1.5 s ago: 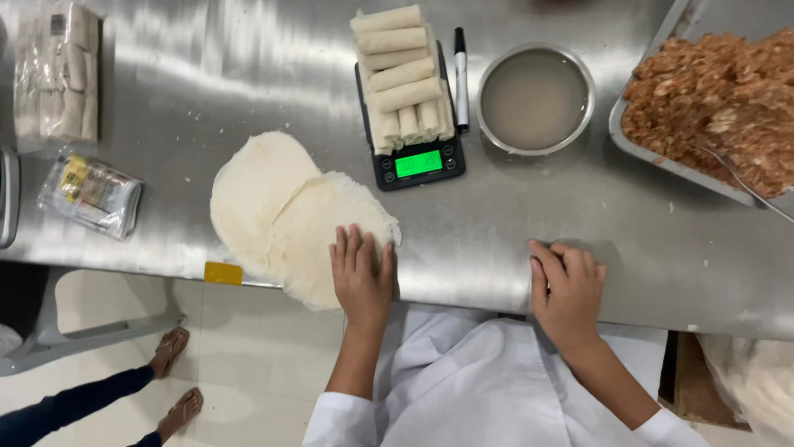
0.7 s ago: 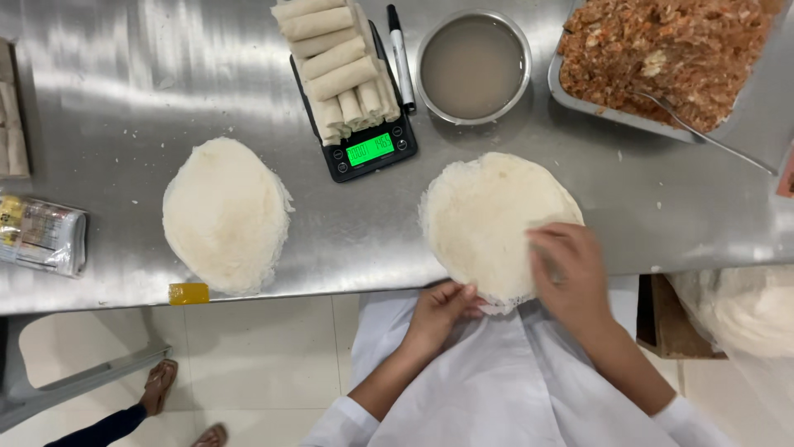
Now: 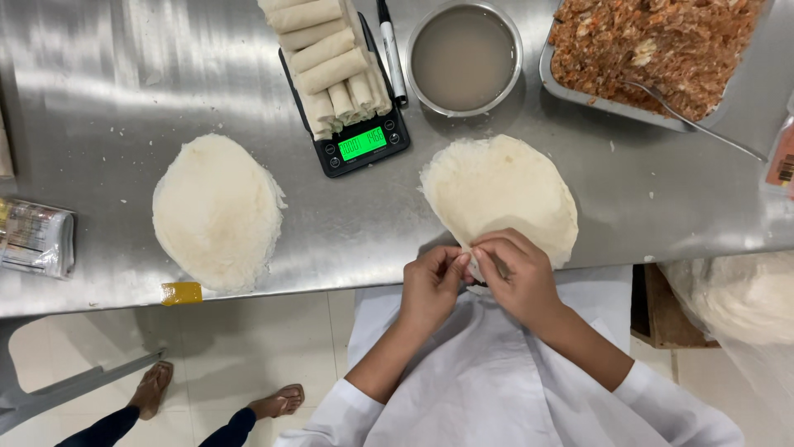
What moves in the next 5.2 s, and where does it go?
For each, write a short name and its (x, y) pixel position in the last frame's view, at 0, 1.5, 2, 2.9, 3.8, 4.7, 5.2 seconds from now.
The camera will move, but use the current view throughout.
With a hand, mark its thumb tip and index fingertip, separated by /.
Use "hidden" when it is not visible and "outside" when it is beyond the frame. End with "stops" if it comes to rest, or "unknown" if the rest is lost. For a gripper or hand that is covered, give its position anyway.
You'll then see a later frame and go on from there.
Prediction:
round spring roll wrapper: (501, 201) (501, 199) (503, 208) (673, 223) (523, 205) (530, 208) (545, 217)
round spring roll wrapper: hidden hidden (489, 278) (276, 229) (278, 236) stops
left hand: (468, 255)/(471, 259) (467, 239)/(456, 241) (475, 233)/(464, 216) (215, 231)/(186, 228) (469, 247)/(470, 234) (467, 248)/(468, 229) (460, 242)/(462, 220)
right hand: (477, 247)/(471, 252) (474, 245)/(470, 241) (492, 219)/(486, 201) (729, 187)/(721, 188) (485, 237)/(477, 236) (484, 245)/(484, 244) (500, 243)/(501, 244)

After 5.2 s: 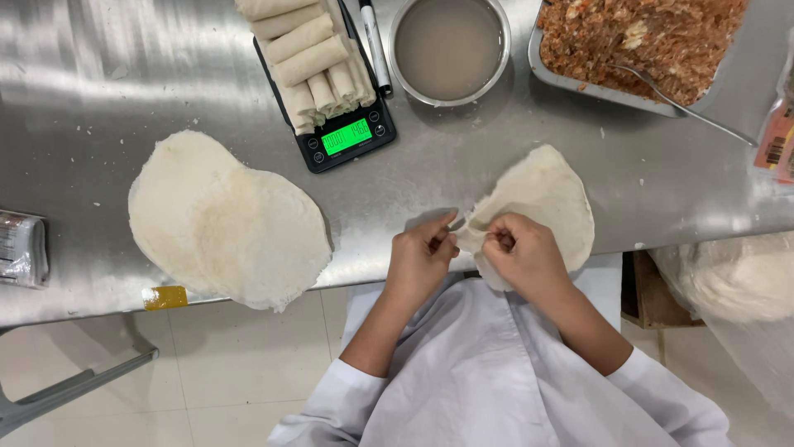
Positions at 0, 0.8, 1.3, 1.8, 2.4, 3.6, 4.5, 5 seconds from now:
round spring roll wrapper: (536, 209) (525, 206) (491, 223) (489, 236) (489, 226) (466, 192) (474, 208) (474, 208)
metal fork: (685, 109) (685, 109) (685, 109) (685, 109) (685, 109) (685, 109) (707, 70) (708, 57)
left hand: (451, 237)/(452, 215) (459, 243)/(475, 223) (432, 241)/(443, 207) (439, 239)/(457, 206) (445, 219)/(457, 201) (499, 192)/(488, 161) (527, 204)/(502, 156) (527, 205)/(502, 157)
right hand: (491, 236)/(492, 238) (469, 253)/(482, 221) (515, 236)/(494, 215) (494, 235)/(475, 221) (478, 217)/(468, 204) (502, 262)/(489, 253) (763, 69)/(733, 77) (771, 81)/(712, 61)

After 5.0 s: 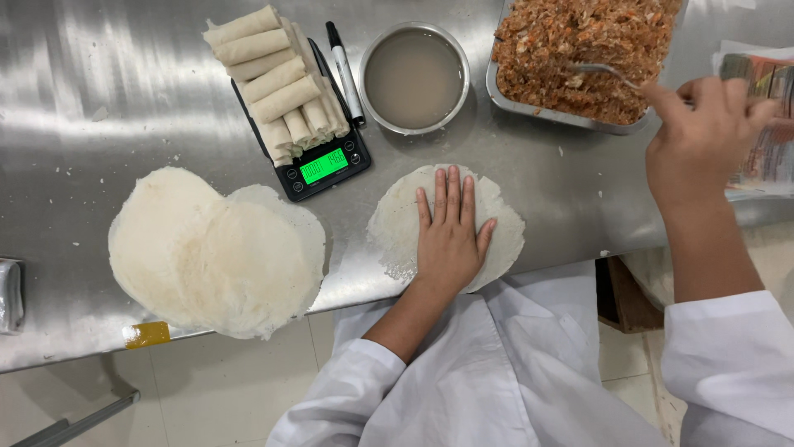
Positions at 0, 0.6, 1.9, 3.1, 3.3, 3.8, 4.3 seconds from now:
metal fork: (635, 84) (623, 118) (502, 257) (511, 252) (518, 250) (631, 109) (621, 125)
left hand: (495, 220)/(469, 177) (495, 222)/(469, 179) (448, 275)/(447, 274) (459, 275)/(439, 256) (453, 277)/(433, 256) (454, 253)/(449, 251) (448, 257)/(443, 248)
right hand: (695, 101)/(644, 85) (633, 120)/(628, 118) (506, 256)/(504, 254) (522, 250)/(513, 245) (534, 245)/(529, 243) (670, 128)/(638, 94) (467, 256)/(457, 244)

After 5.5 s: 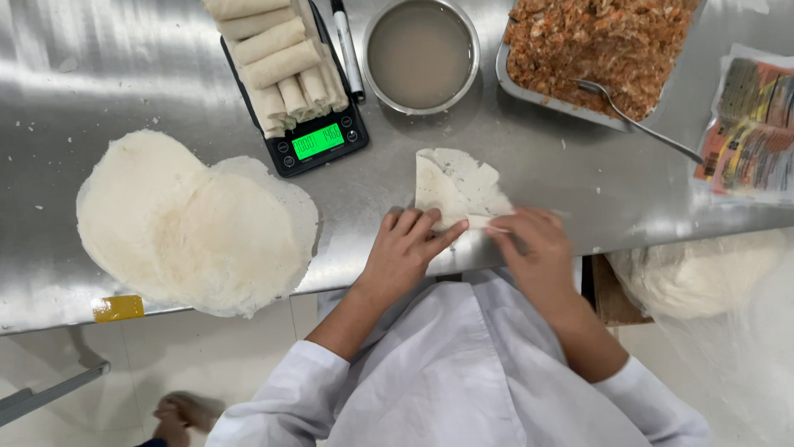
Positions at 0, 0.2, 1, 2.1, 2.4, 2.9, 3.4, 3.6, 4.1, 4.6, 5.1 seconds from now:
round spring roll wrapper: (457, 192) (442, 191) (439, 181) (442, 194) (443, 193) (443, 193) (442, 190) (446, 191) (443, 192) (443, 181) (444, 169)
left hand: (432, 227)/(466, 221) (432, 240)/(446, 242) (430, 207)/(438, 208) (438, 222)/(447, 203) (440, 225)/(443, 202) (442, 208)/(443, 198) (443, 205)/(446, 195) (441, 204)/(443, 196) (429, 202)/(431, 190) (432, 194)/(435, 182) (426, 167)/(439, 167)
right hand: (490, 230)/(490, 219) (452, 234)/(448, 214) (458, 201)/(452, 194) (474, 129)/(453, 121) (472, 144)/(426, 107) (474, 176)/(428, 170) (503, 180)/(450, 174) (511, 191)/(466, 177) (458, 207)/(450, 198) (457, 190)/(447, 181) (465, 166)/(452, 158)

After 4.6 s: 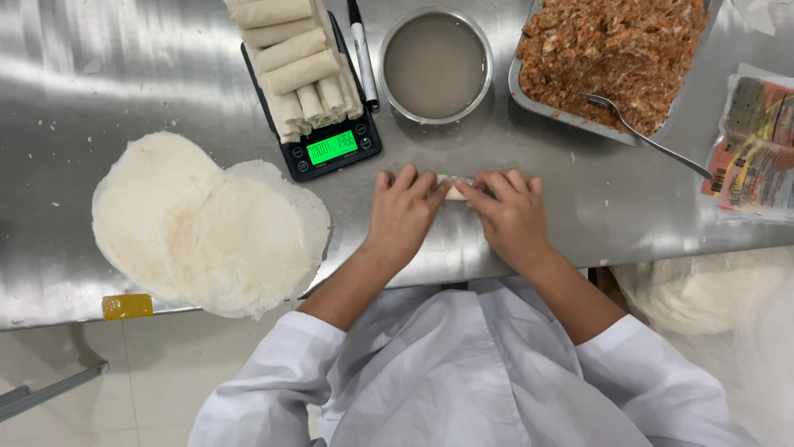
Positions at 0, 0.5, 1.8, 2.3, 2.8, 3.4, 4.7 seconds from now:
round spring roll wrapper: (455, 189) (456, 177) (424, 230) (284, 21) (286, 35) stops
round spring roll wrapper: (259, 237) (259, 237) (259, 237) (259, 237) (256, 240) (400, 283) (453, 227)
metal fork: (641, 137) (641, 137) (641, 137) (641, 137) (641, 137) (641, 137) (627, 94)
left hand: (444, 201)/(447, 190) (439, 175)/(451, 175) (421, 238)/(423, 224) (284, 38)/(291, 28) (329, 241)/(318, 231) (396, 301)/(418, 295) (509, 254)/(492, 201)
right hand: (469, 198)/(459, 189) (477, 175)/(464, 167) (474, 248)/(464, 228) (489, 223)/(476, 214) (479, 223)/(471, 213) (414, 294)/(402, 252) (662, 87)/(609, 87)

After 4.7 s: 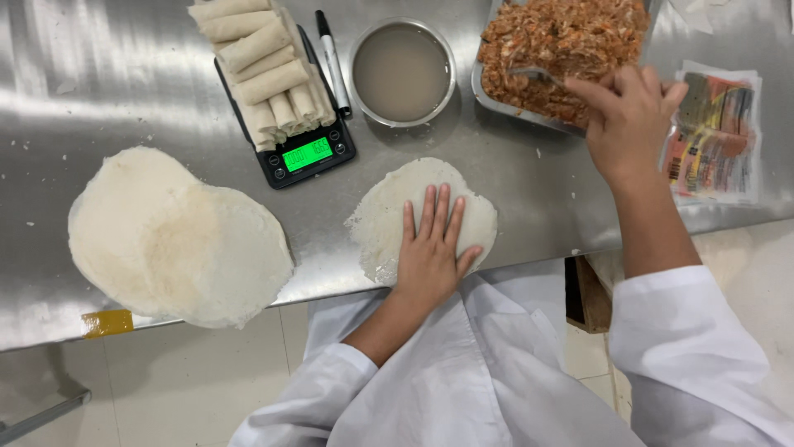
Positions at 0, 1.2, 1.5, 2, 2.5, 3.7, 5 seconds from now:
round spring roll wrapper: (423, 221) (423, 216) (423, 202) (413, 200) (413, 196) (429, 195) (417, 211)
metal fork: (578, 89) (496, 236) (560, 113) (562, 119) stops
left hand: (483, 247)/(463, 197) (439, 268)/(449, 272) (436, 235)/(444, 241) (431, 241)/(427, 232) (399, 232)/(394, 208) (422, 241)/(438, 246) (413, 229)/(406, 218)
right hand: (611, 82)/(562, 84) (510, 239)/(504, 236) (544, 115)/(542, 119) (456, 219)/(444, 213) (450, 221)/(452, 221) (443, 242)/(436, 225) (443, 228)/(437, 223)

